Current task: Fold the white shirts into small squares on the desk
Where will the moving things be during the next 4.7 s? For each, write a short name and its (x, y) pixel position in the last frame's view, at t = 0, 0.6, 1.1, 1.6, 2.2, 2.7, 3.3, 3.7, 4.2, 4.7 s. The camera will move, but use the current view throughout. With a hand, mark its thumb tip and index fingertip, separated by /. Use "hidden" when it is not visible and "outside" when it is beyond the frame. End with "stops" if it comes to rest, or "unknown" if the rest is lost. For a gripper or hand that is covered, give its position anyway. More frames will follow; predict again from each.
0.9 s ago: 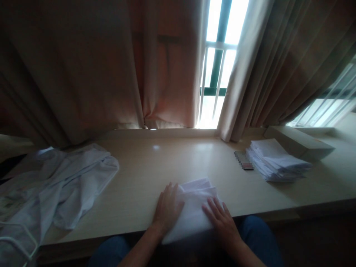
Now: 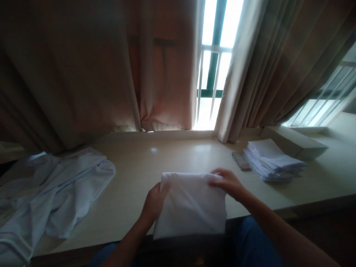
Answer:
folded white shirt: (191, 203) (189, 196) stops
left hand: (170, 185)/(171, 188) (171, 196)/(165, 192) (184, 196)/(179, 182) (186, 196)/(180, 180) (185, 196)/(181, 180) (186, 196)/(180, 181) (172, 175)/(166, 175) (171, 178)/(165, 173) (172, 191)/(172, 184) (172, 204)/(172, 186)
right hand: (210, 183)/(211, 176) (206, 173)/(208, 172) (192, 184)/(201, 173) (196, 181)/(202, 171) (182, 183)/(181, 176) (195, 180)/(199, 172) (195, 180)/(200, 172) (195, 180)/(200, 171) (192, 180)/(197, 170) (179, 211)/(180, 191)

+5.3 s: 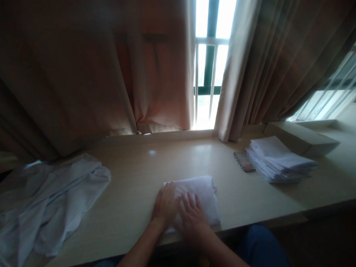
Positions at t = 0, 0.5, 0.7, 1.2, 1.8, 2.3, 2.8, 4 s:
left hand: (180, 196)/(177, 183) (177, 196)/(177, 184) (177, 196)/(176, 184) (179, 197)/(176, 184) (178, 197)/(176, 184) (179, 196)/(176, 183) (179, 197)/(176, 184) (179, 225)/(173, 201)

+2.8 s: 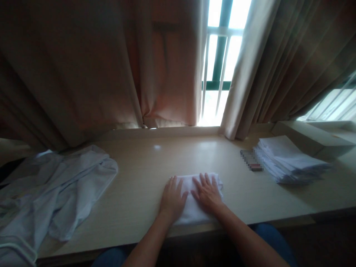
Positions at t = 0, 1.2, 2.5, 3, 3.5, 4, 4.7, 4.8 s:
left hand: (186, 192)/(183, 179) (186, 220)/(180, 196) (188, 195)/(180, 179) stops
right hand: (193, 190)/(195, 177) (196, 223)/(194, 192) (209, 226)/(205, 196) unknown

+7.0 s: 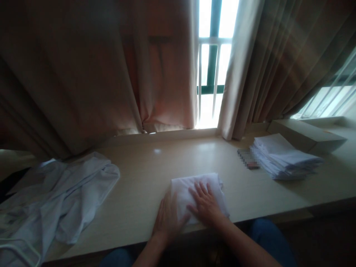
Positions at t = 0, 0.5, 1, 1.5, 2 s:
folded white shirt: (197, 199) (197, 199) (199, 200) (199, 202) (203, 207)
right hand: (189, 207)/(191, 189) (207, 199)/(208, 185) unknown

